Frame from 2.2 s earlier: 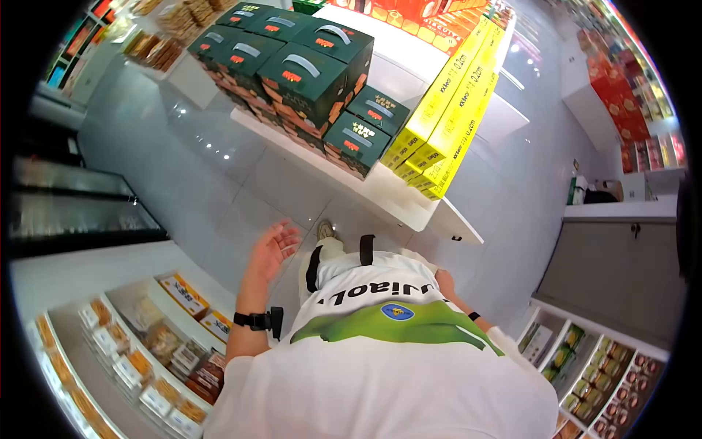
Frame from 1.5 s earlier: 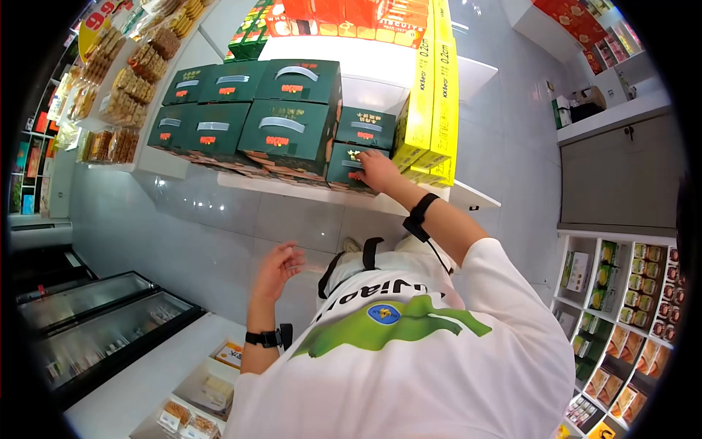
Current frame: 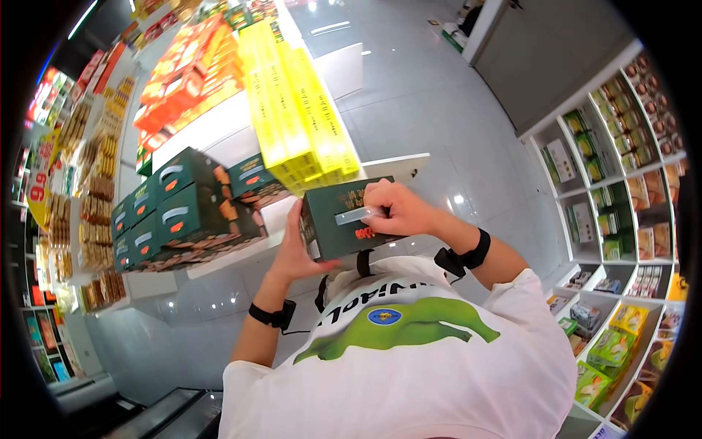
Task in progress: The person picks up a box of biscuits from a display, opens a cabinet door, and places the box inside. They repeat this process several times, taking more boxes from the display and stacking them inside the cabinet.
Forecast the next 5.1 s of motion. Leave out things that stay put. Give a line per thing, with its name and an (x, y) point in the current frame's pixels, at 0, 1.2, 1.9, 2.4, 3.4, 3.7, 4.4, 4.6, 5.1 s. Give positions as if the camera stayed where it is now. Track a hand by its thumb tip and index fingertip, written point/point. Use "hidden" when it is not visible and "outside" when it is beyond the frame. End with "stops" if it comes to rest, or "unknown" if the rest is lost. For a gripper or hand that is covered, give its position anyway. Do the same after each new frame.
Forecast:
dark green biscuit box with handle: (346, 218) (488, 94) (447, 54) (406, 48) (318, 110) (307, 97) (297, 90) (298, 89) (287, 98)
left hand: (337, 258)/(301, 196) (490, 105)/(463, 70) (461, 51)/(427, 34) (418, 52)/(388, 50) (328, 110)/(318, 116) (309, 95)/(297, 101) (289, 83)/(281, 88) (290, 78)/(282, 81) (289, 93)/(283, 95)
right hand: (369, 219)/(385, 212) (512, 211)/(512, 218) (462, 57)/(457, 59) (404, 37)/(402, 41) (362, 80)/(360, 84) (364, 73)/(363, 76) stops

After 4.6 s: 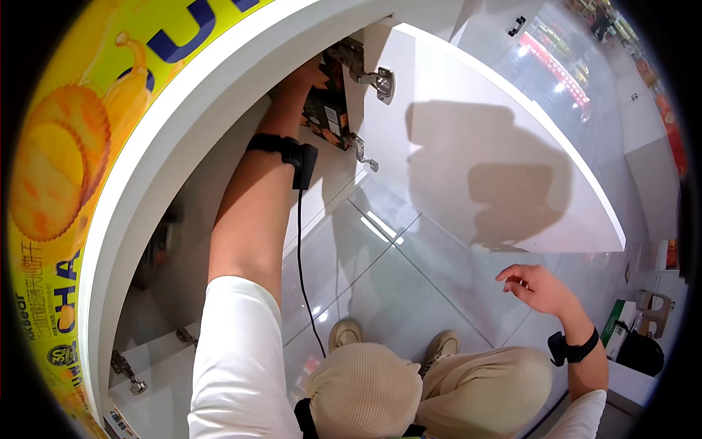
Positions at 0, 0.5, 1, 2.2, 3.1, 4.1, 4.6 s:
left hand: (330, 21)/(300, 10) (326, 66)/(312, 54) (340, 88)/(306, 51) outside/(247, 418) unknown
right hand: (514, 286)/(503, 277) (515, 278)/(504, 271) (521, 281)/(508, 275) outside unknown

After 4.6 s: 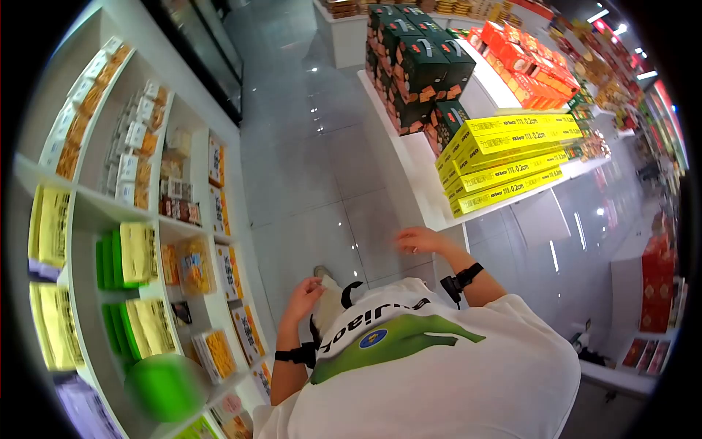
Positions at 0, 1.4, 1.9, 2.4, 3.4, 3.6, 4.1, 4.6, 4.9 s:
dark green biscuit box with handle: (444, 124) hidden hidden hidden (438, 123) (436, 124) (436, 135) (424, 129) (412, 120)
dark green biscuit box with handle: (419, 68) (419, 68) (419, 68) (419, 68) (385, 86) (386, 85) (410, 80) (425, 74) (436, 75)

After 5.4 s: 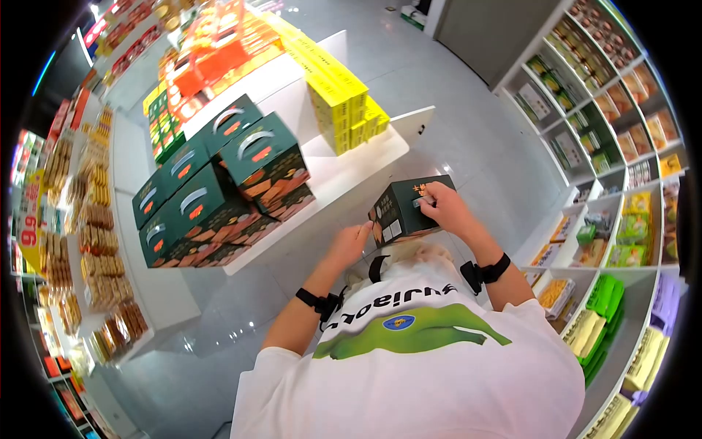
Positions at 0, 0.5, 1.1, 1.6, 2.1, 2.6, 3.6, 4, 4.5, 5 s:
dark green biscuit box with handle: (411, 209) (499, 202) (545, 169) (541, 98) (508, 54) (458, 23) (344, 45) (324, 87) (302, 100) (282, 98)
left hand: (370, 223)/(361, 239) (458, 196)/(450, 195) (530, 189)/(529, 149) (532, 118)/(518, 84) (508, 66)/(489, 47) (466, 33)/(444, 26) (362, 49)/(339, 53) (338, 85)/(322, 93) (312, 99)/(301, 108) (281, 94)/(274, 102)
right hand: (421, 201)/(433, 198) (506, 201)/(513, 202) (545, 167)/(550, 168) (540, 94)/(545, 96) (510, 50)/(511, 50) (469, 21)/(463, 17) (356, 38)/(354, 41) (343, 67)/(335, 69) (350, 68)/(341, 70) (352, 69)/(347, 71)

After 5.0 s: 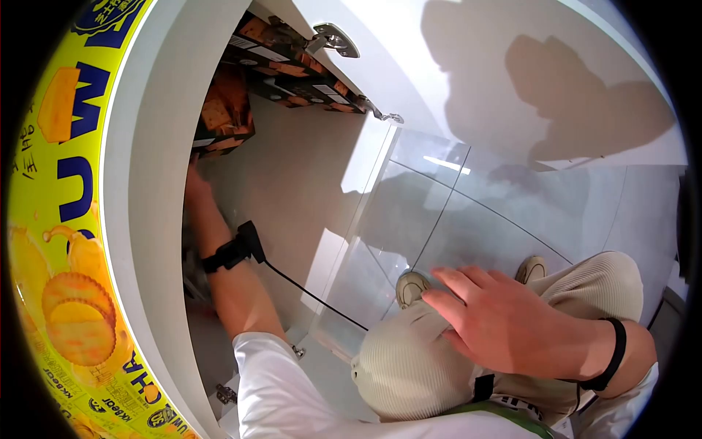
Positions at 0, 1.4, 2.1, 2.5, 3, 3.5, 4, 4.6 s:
left hand: (181, 129)/(167, 139) (241, 114)/(235, 115) (331, 384)/(323, 381) unknown
right hand: (459, 319)/(440, 289) (466, 299)/(462, 288) (581, 373)/(560, 366) unknown

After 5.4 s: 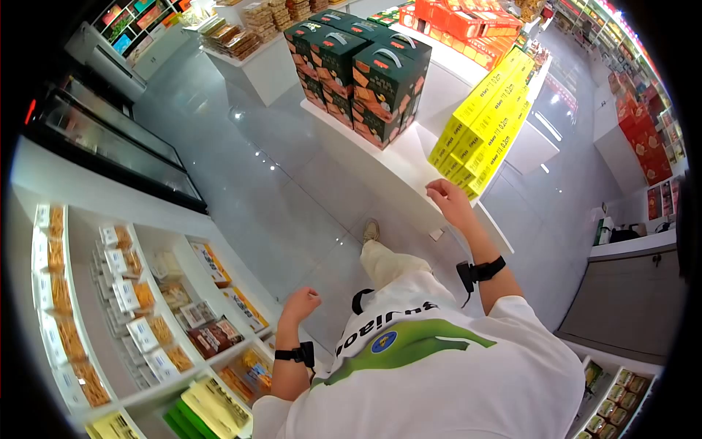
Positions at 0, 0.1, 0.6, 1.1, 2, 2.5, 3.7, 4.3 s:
dark green biscuit box with handle: (383, 79) (383, 79) (383, 72) (384, 79) (392, 252) (461, 310) (596, 302) (599, 225)
left hand: (319, 296)/(313, 292) (316, 279)/(311, 275) (290, 181)/(285, 180) (303, 124)/(308, 121) (348, 230)/(418, 204) (443, 301)/(494, 266) (605, 313)/(618, 282) (613, 233)/(613, 204)
right hand: (430, 189)/(429, 185) (419, 152)/(419, 148) (390, 61)/(399, 51) (387, 60)/(394, 59) (397, 272)/(407, 276) (452, 362)/(472, 354) (604, 334)/(620, 312) (616, 249)/(616, 236)

